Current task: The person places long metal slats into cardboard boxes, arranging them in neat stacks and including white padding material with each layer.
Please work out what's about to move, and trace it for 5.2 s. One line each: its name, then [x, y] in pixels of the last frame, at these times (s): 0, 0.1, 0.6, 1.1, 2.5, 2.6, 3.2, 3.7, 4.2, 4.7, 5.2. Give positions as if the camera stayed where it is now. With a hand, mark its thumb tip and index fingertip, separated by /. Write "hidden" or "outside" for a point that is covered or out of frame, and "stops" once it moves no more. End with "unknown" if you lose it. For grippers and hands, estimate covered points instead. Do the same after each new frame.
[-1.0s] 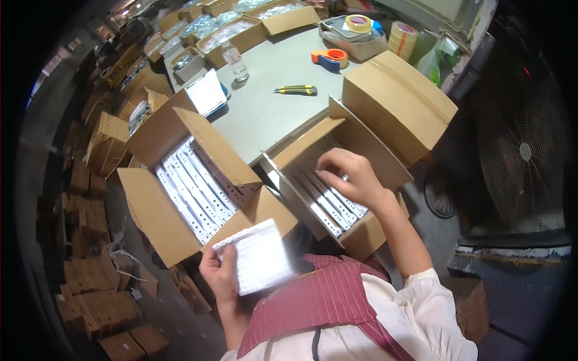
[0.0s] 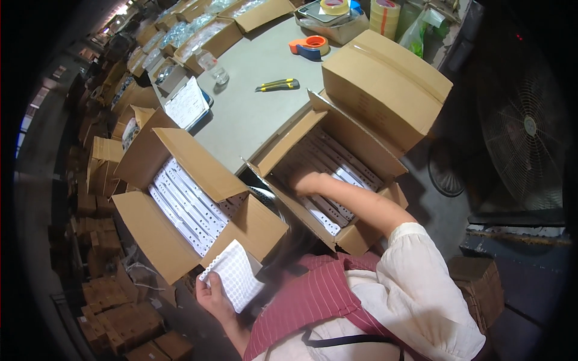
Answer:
white sticker sheets: [235, 275] [236, 274] [246, 275] [264, 270] [253, 273] [257, 270] [273, 255] [284, 276] [269, 263] [268, 264] [272, 252]
left hand: [212, 274]/[212, 271] [212, 273]/[212, 270] [222, 271]/[220, 261] [242, 262]/[239, 254] [231, 272]/[229, 261] [234, 269]/[234, 260] [257, 263]/[258, 254] [262, 258]/[263, 251] [245, 259]/[247, 250] [247, 265]/[248, 259] [254, 260]/[257, 254]
right hand: [296, 191]/[297, 187] [296, 187]/[296, 184] [298, 187]/[298, 183] [273, 208]/[279, 200] [318, 163]/[314, 159] [321, 166]/[319, 164] [284, 196]/[290, 185] [273, 251]/[265, 244] [313, 159]/[314, 154] [324, 156]/[318, 147] [327, 156]/[315, 150]

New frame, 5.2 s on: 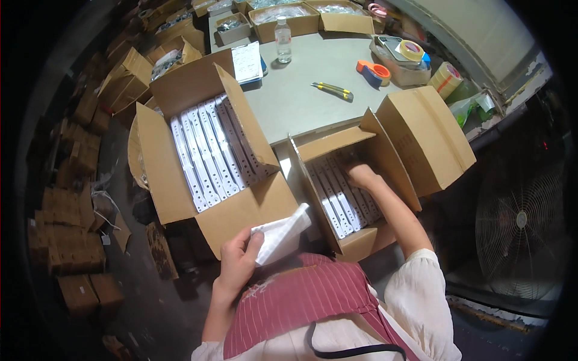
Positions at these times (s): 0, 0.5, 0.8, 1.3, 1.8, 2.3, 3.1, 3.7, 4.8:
white sticker sheets: [280, 235] [298, 245] [296, 249] [293, 243] [275, 244] [265, 239] [254, 235] [241, 219] [225, 225]
left hand: [260, 235]/[262, 230] [277, 237]/[281, 231] [285, 233]/[288, 227] [272, 233]/[282, 232] [253, 237]/[261, 237] [240, 236]/[250, 231] [229, 238]/[238, 229] [217, 242]/[219, 234] [211, 246]/[210, 234]
right hand: [347, 171]/[339, 161] [313, 203]/[318, 195] [299, 233]/[295, 223] [319, 200]/[316, 195] [358, 171]/[352, 163] [357, 164]/[351, 156] [356, 152]/[355, 144] [361, 209]/[373, 201] [365, 206]/[369, 188]

